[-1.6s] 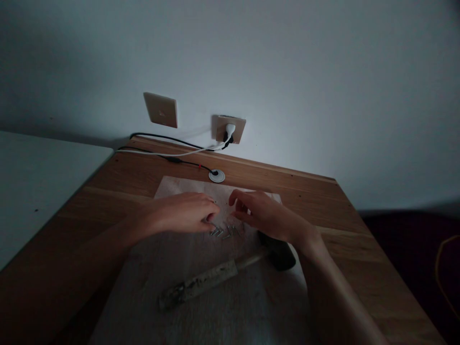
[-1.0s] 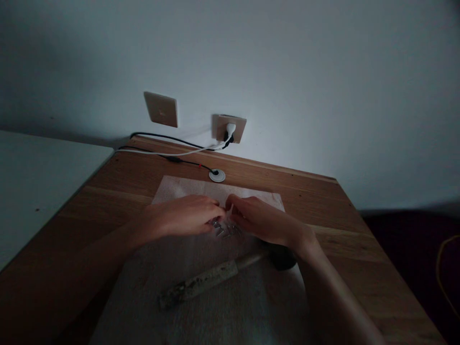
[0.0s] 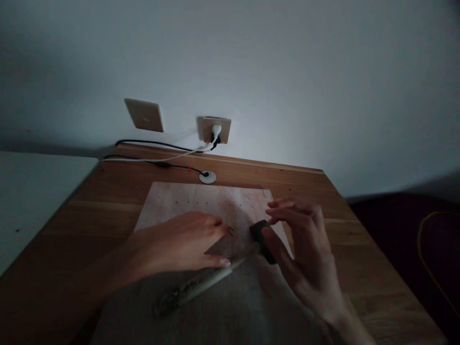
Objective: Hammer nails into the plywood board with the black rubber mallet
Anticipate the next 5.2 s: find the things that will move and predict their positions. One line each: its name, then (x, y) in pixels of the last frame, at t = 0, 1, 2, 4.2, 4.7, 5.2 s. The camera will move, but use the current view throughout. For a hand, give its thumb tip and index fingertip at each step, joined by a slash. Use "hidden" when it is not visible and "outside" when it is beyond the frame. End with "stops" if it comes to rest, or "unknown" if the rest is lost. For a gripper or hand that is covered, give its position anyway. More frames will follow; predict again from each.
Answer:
black rubber mallet: (231, 265) (249, 283) (263, 286) (227, 312) (228, 308) (227, 306)
left hand: (226, 263)/(222, 244) (278, 267)/(256, 274) (279, 262)/(265, 259) (227, 276)/(239, 274) (226, 277)/(244, 271) (229, 274)/(238, 275)
right hand: (275, 233)/(270, 218) (330, 313)/(331, 296) outside/(276, 290) unknown

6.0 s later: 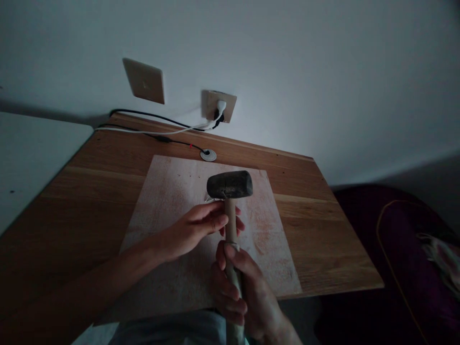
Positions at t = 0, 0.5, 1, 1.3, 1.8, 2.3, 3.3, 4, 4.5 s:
left hand: (232, 217)/(242, 216) (234, 224)/(239, 213) (233, 222)/(238, 213) (235, 222)/(237, 214) (237, 220)/(236, 214) (235, 228)/(235, 215) (239, 236)/(238, 220) (240, 230)/(239, 226) (242, 229)/(248, 224)
right hand: (228, 245)/(221, 265) (221, 242)/(217, 264) (219, 238)/(219, 266) (221, 237)/(219, 257) (224, 237)/(219, 256) (223, 237)/(211, 260) (237, 229)/(216, 257) (238, 224)/(219, 258) (241, 230)/(223, 264)

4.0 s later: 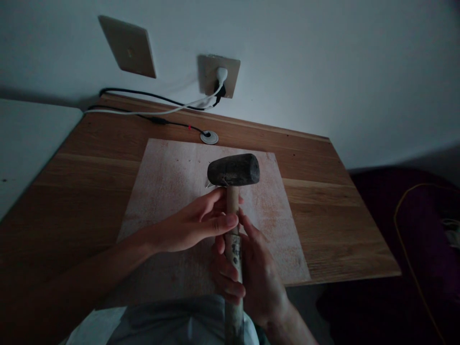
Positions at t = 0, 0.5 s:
left hand: (241, 219)/(241, 214) (244, 219)/(251, 212)

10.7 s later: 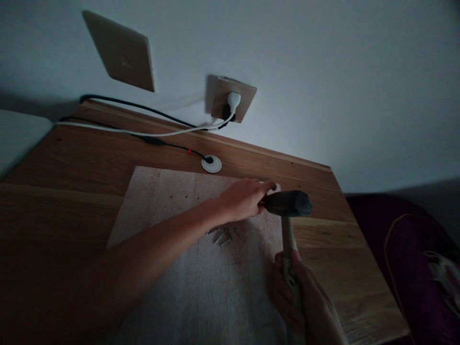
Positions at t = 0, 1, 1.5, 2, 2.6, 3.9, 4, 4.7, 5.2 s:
black rubber mallet: (290, 256) (290, 255) (289, 255) (289, 255) (292, 256) (301, 260) (302, 261) (293, 256) (298, 265)

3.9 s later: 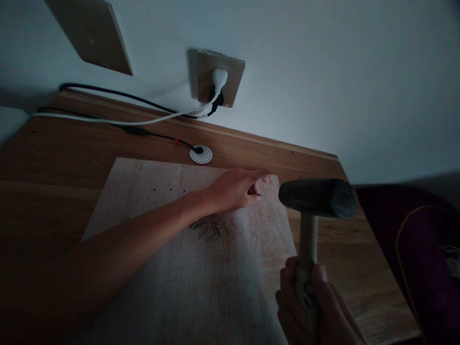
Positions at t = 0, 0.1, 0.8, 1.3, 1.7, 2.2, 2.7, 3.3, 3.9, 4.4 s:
black rubber mallet: (294, 258) (295, 259) (284, 254) (290, 263) (293, 275) (297, 288) (296, 287) (293, 285) (292, 284) (300, 269)
left hand: (255, 197)/(269, 186) (255, 196)/(268, 189) (251, 195)/(268, 189) (254, 196)/(268, 186) (226, 220)/(227, 223) (223, 216)/(224, 223) (238, 191)/(238, 197) (240, 193)/(238, 199) (238, 193)/(243, 194) (241, 195)/(251, 186)

